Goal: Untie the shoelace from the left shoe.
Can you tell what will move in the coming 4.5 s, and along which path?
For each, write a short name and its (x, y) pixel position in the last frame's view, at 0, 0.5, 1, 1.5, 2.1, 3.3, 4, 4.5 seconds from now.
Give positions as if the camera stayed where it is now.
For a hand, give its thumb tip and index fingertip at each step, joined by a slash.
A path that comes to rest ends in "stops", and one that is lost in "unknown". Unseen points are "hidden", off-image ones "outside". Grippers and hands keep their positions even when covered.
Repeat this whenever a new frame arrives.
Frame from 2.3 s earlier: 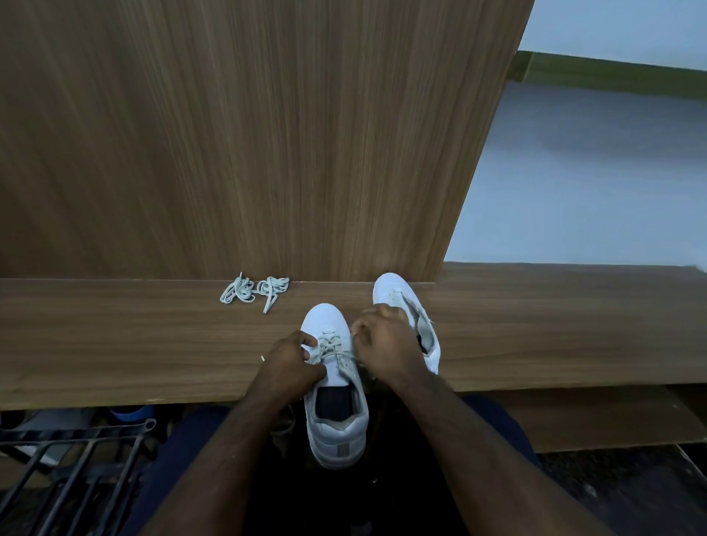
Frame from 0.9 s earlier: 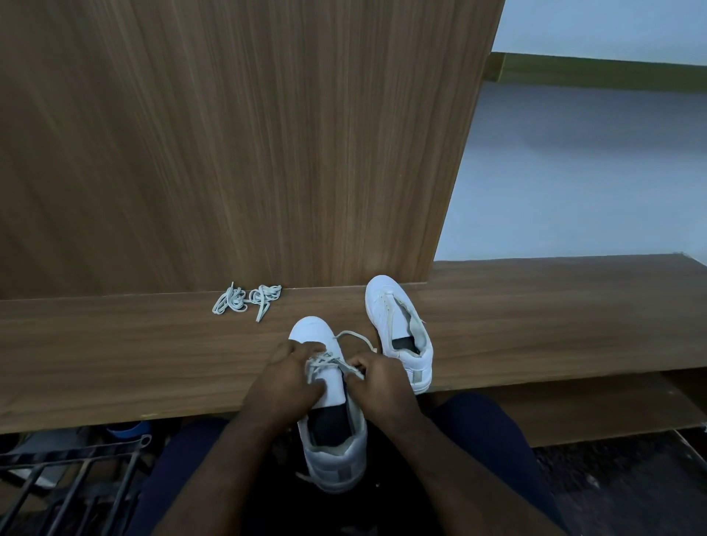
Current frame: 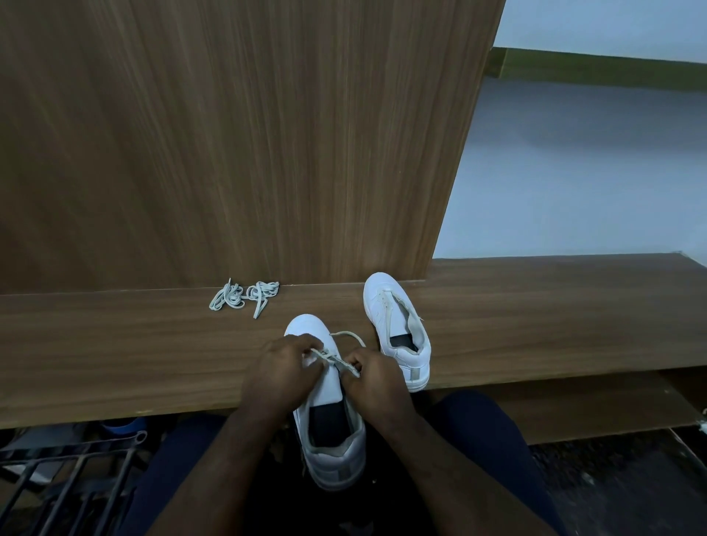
white sneaker: (327, 404) (328, 404) (327, 404) (326, 404) (327, 404) (325, 404) (325, 403) (321, 386)
white shoelace: (328, 357) (328, 357) (316, 357) (311, 356) (315, 361) (305, 361) (319, 359) (308, 350)
left hand: (322, 361)/(323, 351) (316, 353)/(317, 355) (290, 335)/(289, 348) (277, 328)/(275, 342) (299, 340)/(293, 335) (274, 328)/(271, 338) (327, 378)/(308, 356) (313, 362)/(299, 345)
right hand: (345, 369)/(342, 369) (346, 369)/(343, 371) (345, 370)/(341, 372) (346, 371)/(344, 374) (346, 371)/(343, 374) (346, 370)/(344, 374) (338, 365)/(334, 350) (321, 361)/(322, 363)

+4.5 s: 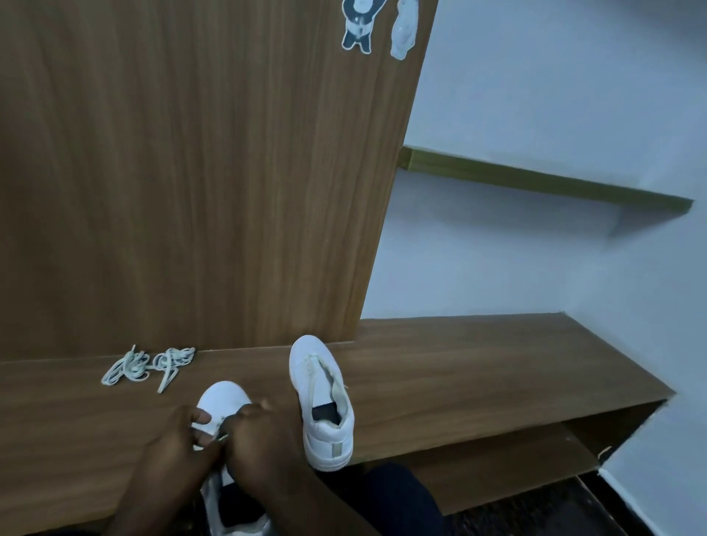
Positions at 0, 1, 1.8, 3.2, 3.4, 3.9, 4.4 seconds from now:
white shoelace: (218, 432) (223, 427) (223, 430) (229, 425) (222, 429) (213, 412) (233, 417)
left hand: (223, 445)/(208, 426) (218, 441)/(210, 429) (221, 447)/(214, 429) (212, 483)/(200, 487) (195, 449)/(183, 465) (176, 316)/(186, 310) (233, 425)/(239, 412)
right hand: (231, 444)/(234, 445) (246, 419)/(246, 423) (240, 433)/(241, 429) (238, 439)/(256, 425) (242, 443)/(262, 426) (241, 442)/(259, 427) (239, 455)/(255, 429)

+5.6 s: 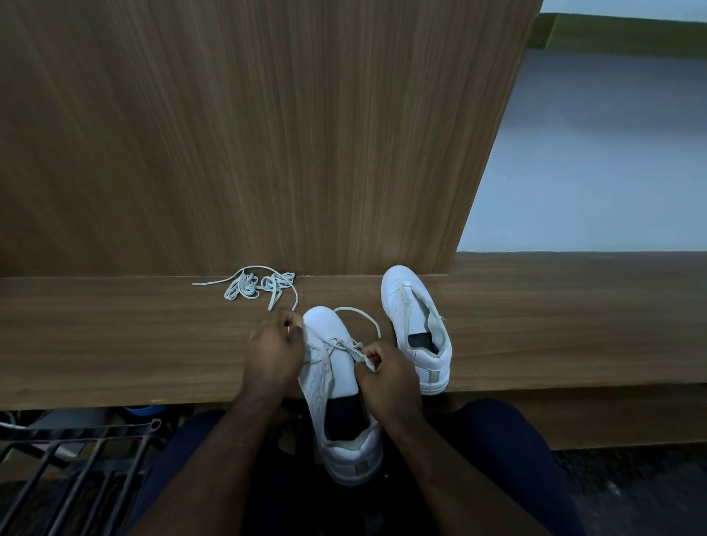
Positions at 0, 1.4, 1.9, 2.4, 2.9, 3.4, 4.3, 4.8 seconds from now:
left hand: (296, 325)/(302, 327) (317, 353)/(321, 353) (326, 350)/(326, 341) (327, 348)/(331, 345) (320, 348)/(328, 355) (329, 348)/(329, 350) (339, 351)/(310, 333) (321, 379)/(313, 351)
right hand: (361, 366)/(359, 361) (362, 367)/(360, 362) (362, 368)/(361, 363) (362, 367)/(360, 364) (362, 369)/(362, 366) (363, 367)/(361, 365) (362, 365)/(356, 353) (354, 379)/(347, 352)

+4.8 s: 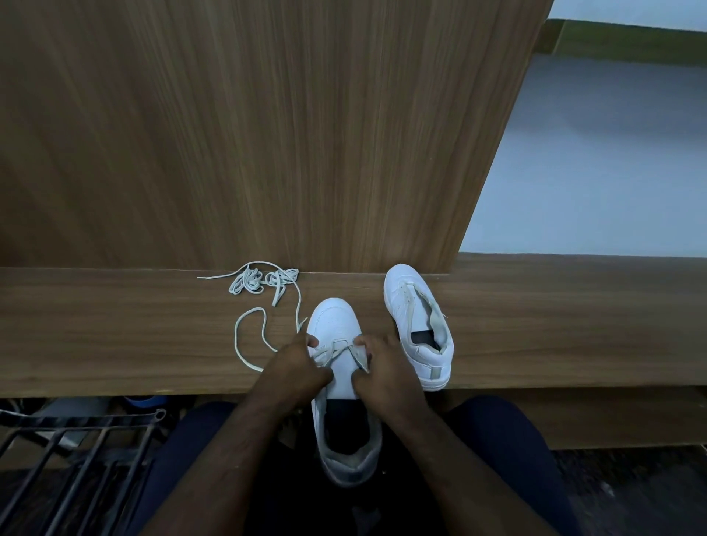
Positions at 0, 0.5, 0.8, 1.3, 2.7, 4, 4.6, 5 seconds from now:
white shoelace: (328, 349) (331, 343) (324, 348) (327, 344) (341, 337) (262, 324) (272, 322) (253, 328)
left hand: (325, 373)/(317, 346) (324, 358)/(314, 336) (332, 353)/(316, 336) (327, 353)/(316, 333) (324, 354)/(317, 334) (295, 338)/(289, 351) (262, 323)/(263, 323) (305, 336)/(305, 346)
right hand: (358, 374)/(351, 347) (364, 328)/(362, 333) (339, 348)/(340, 346) (352, 335)/(354, 341) (371, 320)/(367, 328) (370, 353)/(362, 335) stops

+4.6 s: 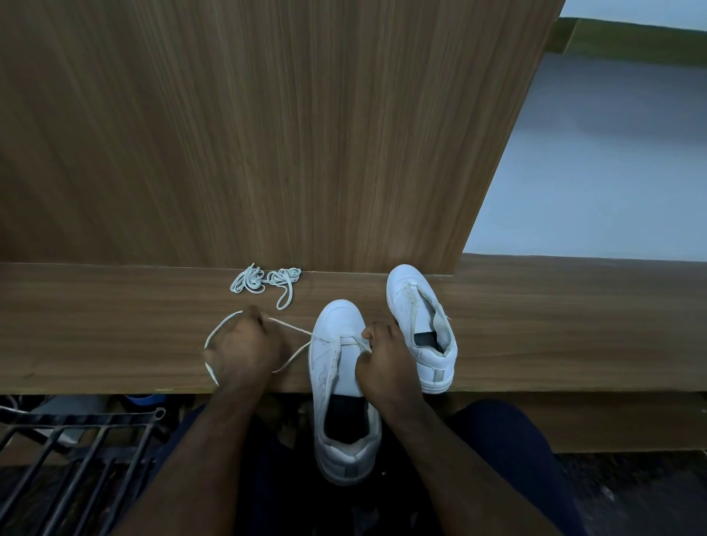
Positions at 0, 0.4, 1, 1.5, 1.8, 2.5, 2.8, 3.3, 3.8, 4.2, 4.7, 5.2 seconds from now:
white sneaker: (344, 392) (343, 393) (341, 393) (341, 392) (343, 392) (342, 393) (343, 393) (343, 393) (353, 361) (357, 357) stops
white shoelace: (274, 322) (254, 327) (256, 314) (285, 331) (256, 347) (274, 323) (254, 358) (251, 330) (255, 320) (253, 337) (355, 345) (347, 376)
left hand: (264, 322)/(265, 322) (307, 336)/(307, 346) (282, 320)/(284, 330) (271, 321)/(268, 323) (320, 340)/(320, 346) (263, 320)/(261, 327) (327, 341)/(329, 327) (314, 336)/(312, 320) (300, 326)/(300, 332) (329, 337)/(326, 330) (345, 356)/(353, 377) (342, 366)/(350, 372)
right hand: (372, 355)/(363, 334) (371, 355)/(362, 335) (370, 355)/(362, 339) (369, 356)/(360, 338) (368, 357)/(360, 340) (368, 355)/(359, 339) (369, 354)/(360, 339) (367, 353)/(358, 339) (379, 322)/(369, 313) (335, 327)/(333, 344) (356, 325)/(347, 327) (364, 386)/(345, 401)

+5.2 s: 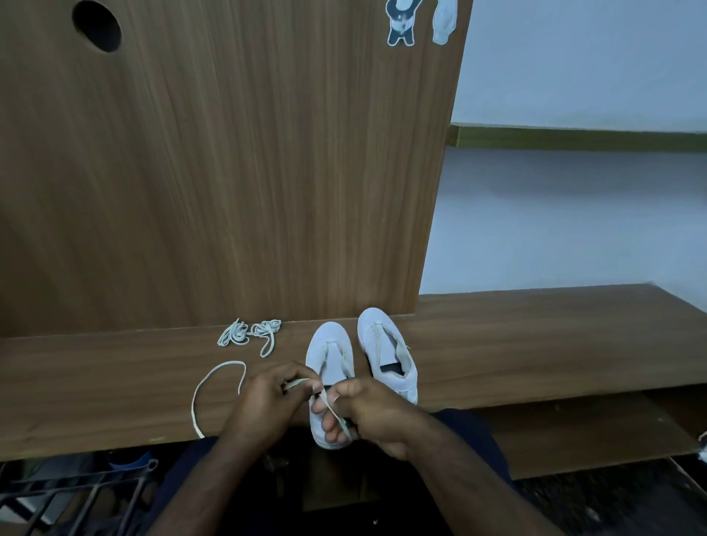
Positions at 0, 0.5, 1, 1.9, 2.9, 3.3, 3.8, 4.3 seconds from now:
white shoelace: (318, 391) (322, 382) (333, 366) (323, 401) (331, 392) (345, 369) (351, 414) (350, 399)
left hand: (314, 385)/(320, 387) (320, 382)/(330, 394) (331, 391)/(339, 398) (310, 362)/(318, 364) (335, 389)/(336, 397) (333, 382)/(342, 387) (334, 395)/(334, 390) (340, 379)/(332, 380)
right hand: (332, 398)/(318, 410) (338, 380)/(331, 393) (337, 334)/(324, 345) (315, 379)/(307, 398) (342, 380)/(330, 398) (348, 344)/(328, 351) (342, 391)/(336, 405) (334, 375)/(333, 382)

